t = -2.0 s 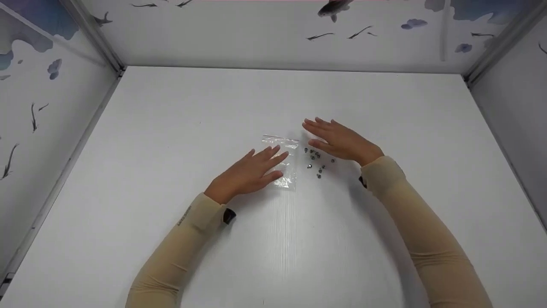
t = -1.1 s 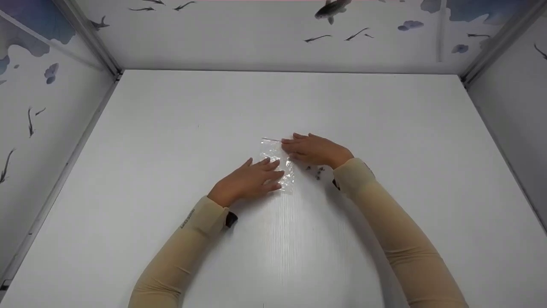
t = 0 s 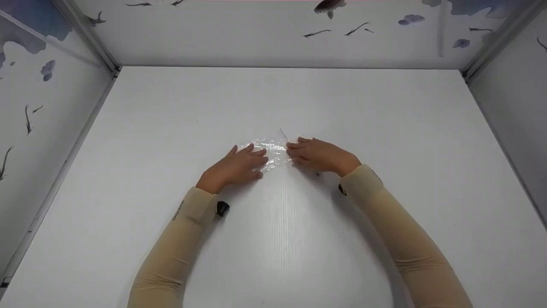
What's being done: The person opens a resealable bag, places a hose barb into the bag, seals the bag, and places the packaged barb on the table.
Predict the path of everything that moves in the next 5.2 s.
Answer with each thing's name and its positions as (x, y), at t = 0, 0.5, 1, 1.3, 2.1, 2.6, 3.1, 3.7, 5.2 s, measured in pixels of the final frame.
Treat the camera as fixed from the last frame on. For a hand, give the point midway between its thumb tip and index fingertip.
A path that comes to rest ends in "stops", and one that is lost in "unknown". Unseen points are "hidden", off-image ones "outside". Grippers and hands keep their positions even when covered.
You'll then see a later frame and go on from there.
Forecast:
right hand: (294, 157) (292, 165) (290, 165) (298, 153) (296, 147) (295, 148) (294, 147) (288, 148) (287, 147)

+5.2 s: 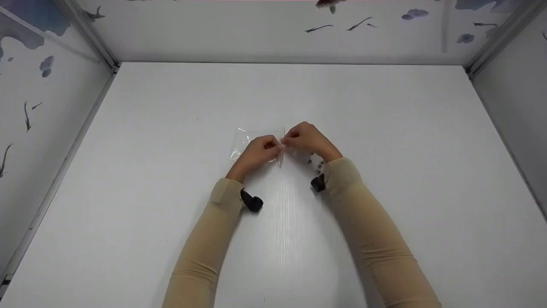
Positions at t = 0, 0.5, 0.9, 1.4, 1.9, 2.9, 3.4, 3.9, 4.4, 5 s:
small clear resealable bag: (258, 145) (258, 145) (260, 146) (263, 145) (267, 146) (274, 146) (278, 148) (278, 152) stops
left hand: (285, 150) (283, 149) (286, 148) (287, 148) (288, 146) (281, 139) (276, 139) (273, 145) stops
right hand: (288, 144) (288, 143) (290, 142) (292, 141) (295, 141) (299, 141) (302, 143) (302, 146) stops

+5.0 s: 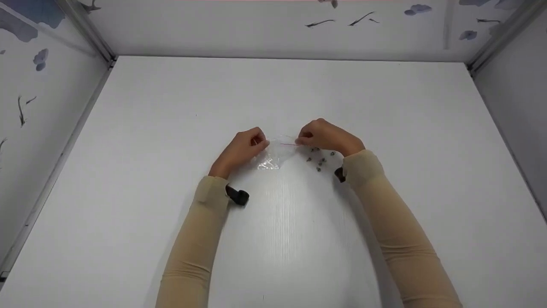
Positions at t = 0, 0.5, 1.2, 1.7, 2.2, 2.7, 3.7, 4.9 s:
left hand: (271, 145) (277, 138) (275, 141) (284, 141) (288, 143) (286, 149) stops
right hand: (302, 146) (297, 144) (294, 144) (294, 145) (292, 146) (294, 149) (329, 147) (337, 156)

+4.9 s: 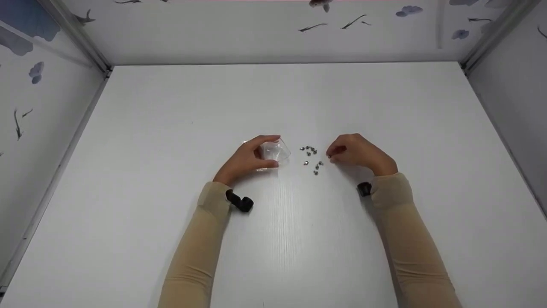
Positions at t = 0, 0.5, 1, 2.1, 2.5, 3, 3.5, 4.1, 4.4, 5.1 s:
small metal hose barb: (329, 157) (329, 157) (328, 157) (310, 140) (296, 140) (283, 142) (281, 149) (279, 157) stops
right hand: (334, 159) (334, 158) (332, 157) (315, 144) (301, 143) (289, 145) (284, 148) (292, 147) (304, 146) (311, 148)

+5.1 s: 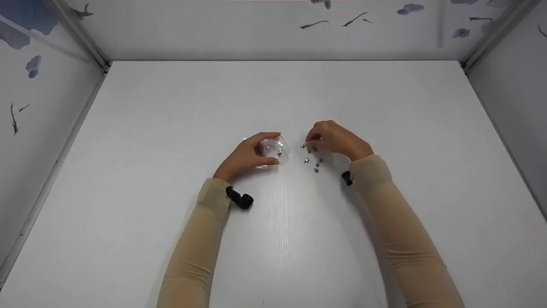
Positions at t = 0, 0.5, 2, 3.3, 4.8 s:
small metal hose barb: (308, 145) (308, 145) (302, 137) (280, 143) (277, 156)
right hand: (312, 145) (311, 148) (306, 142) (286, 147) (307, 147)

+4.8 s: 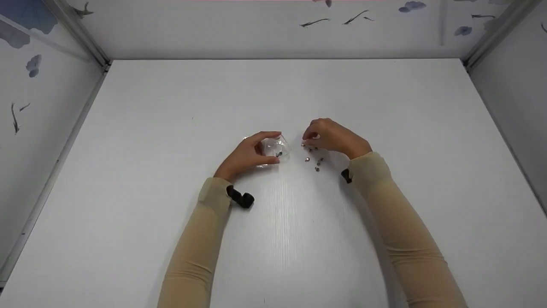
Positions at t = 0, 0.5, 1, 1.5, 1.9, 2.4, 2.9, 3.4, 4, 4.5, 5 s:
small metal hose barb: (303, 145) (303, 145) (303, 145) (301, 142) (297, 137) (288, 138) (281, 142) (279, 152) stops
right hand: (308, 145) (307, 148) (307, 148) (306, 146) (302, 142) (294, 142) (287, 146) (287, 146) (297, 145) (308, 145) (317, 145)

